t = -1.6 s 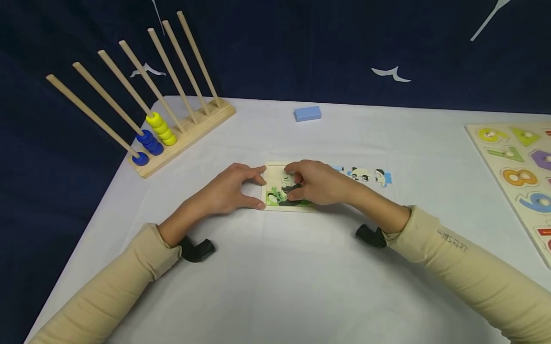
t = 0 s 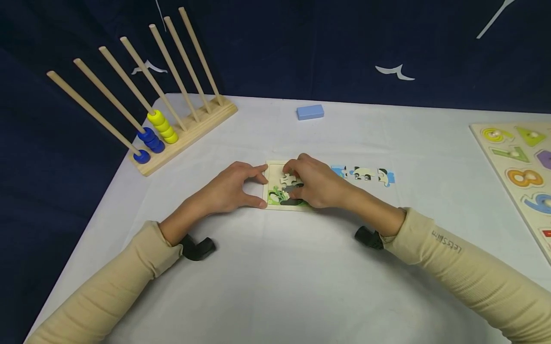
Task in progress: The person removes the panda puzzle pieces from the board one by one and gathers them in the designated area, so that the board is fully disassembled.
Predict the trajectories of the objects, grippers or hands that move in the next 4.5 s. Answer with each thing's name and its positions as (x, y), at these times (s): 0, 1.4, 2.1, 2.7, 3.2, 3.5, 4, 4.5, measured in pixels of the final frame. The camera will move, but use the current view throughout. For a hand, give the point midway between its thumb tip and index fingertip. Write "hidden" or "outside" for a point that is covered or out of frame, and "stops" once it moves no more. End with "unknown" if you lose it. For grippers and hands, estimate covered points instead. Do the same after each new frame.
white puzzle piece with panda chin and chest: (291, 183) (302, 181) (325, 186) (347, 189) (363, 191) stops
right hand: (293, 185) (306, 183) (329, 190) (351, 193) (367, 194) (371, 195) (370, 195) (362, 193)

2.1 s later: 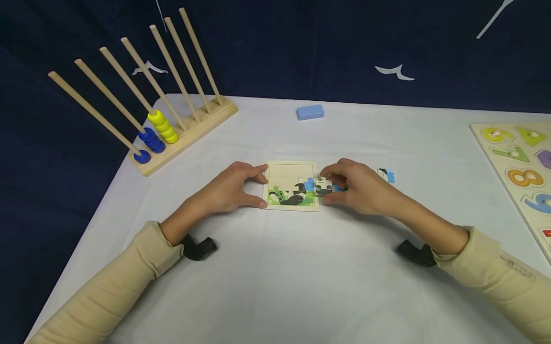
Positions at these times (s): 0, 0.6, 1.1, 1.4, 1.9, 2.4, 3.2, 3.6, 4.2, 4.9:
white puzzle piece with panda chin and chest: (325, 186) (347, 189) (363, 190) stops
right hand: (329, 189) (351, 193) (367, 194) (371, 195) (370, 195) (362, 193) (308, 193) (307, 191) (308, 190) (311, 184)

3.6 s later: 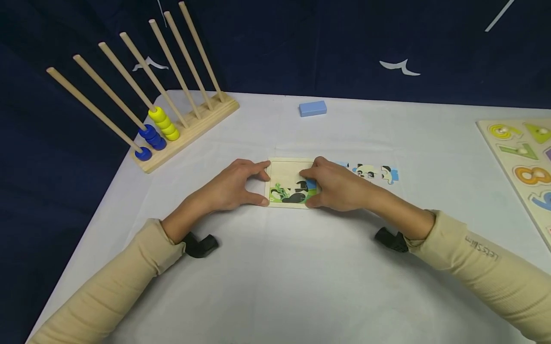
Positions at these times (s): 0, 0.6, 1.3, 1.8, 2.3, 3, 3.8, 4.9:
blue puzzle piece with black panda shoulder: (308, 184) (307, 183) (307, 181) (308, 183) (319, 186) (341, 189) (380, 195) (394, 195)
right hand: (310, 189) (311, 188) (313, 182) (314, 183) (325, 186) (345, 190) (381, 198) (398, 197)

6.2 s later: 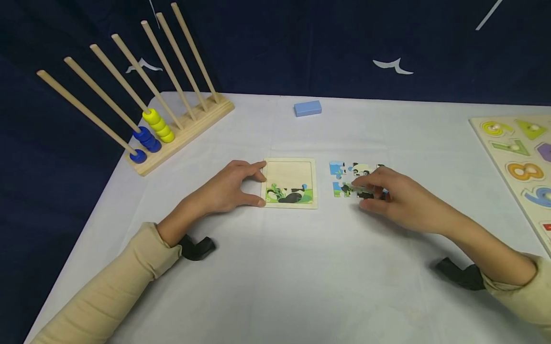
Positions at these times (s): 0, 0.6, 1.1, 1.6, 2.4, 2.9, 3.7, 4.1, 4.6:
green corner puzzle piece with panda foot: (272, 195) (272, 195) (273, 194) (274, 193) (274, 193) (273, 193) (289, 197) (299, 198) (311, 197)
right hand: (363, 196) (300, 188) (288, 199) (282, 196) (282, 195) (283, 197) (298, 197) (309, 197) (321, 198)

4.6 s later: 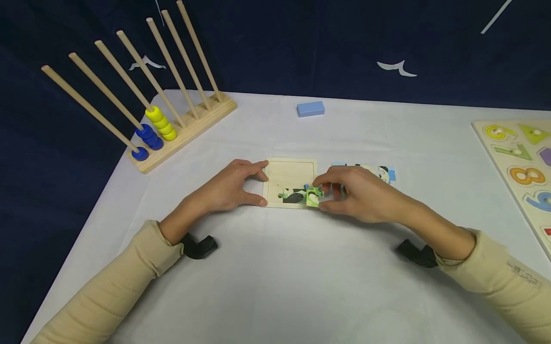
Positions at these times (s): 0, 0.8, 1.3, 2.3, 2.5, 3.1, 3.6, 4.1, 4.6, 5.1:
green corner puzzle piece with panda foot: (313, 198) (339, 209) (344, 212) stops
right hand: (324, 199) (347, 209) (352, 213) (348, 209) (337, 208) (301, 199) (301, 201) (302, 201) (301, 203) (299, 205)

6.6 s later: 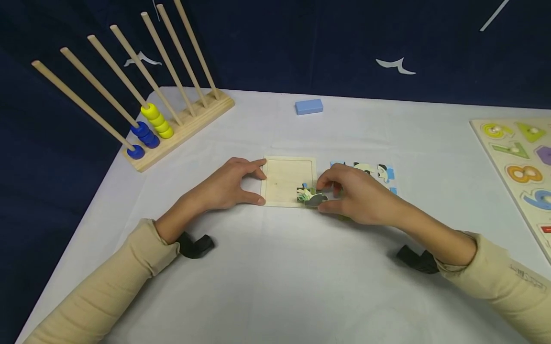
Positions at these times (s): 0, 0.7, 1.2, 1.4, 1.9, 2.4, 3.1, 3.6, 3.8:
puzzle piece with black panda leg: (313, 198) (346, 206) (365, 213) (368, 214) (367, 215) (367, 214) (368, 218) stops
right hand: (326, 201) (358, 208) (378, 216) (382, 218) (380, 219) (378, 216) (330, 201) (310, 199) (310, 199)

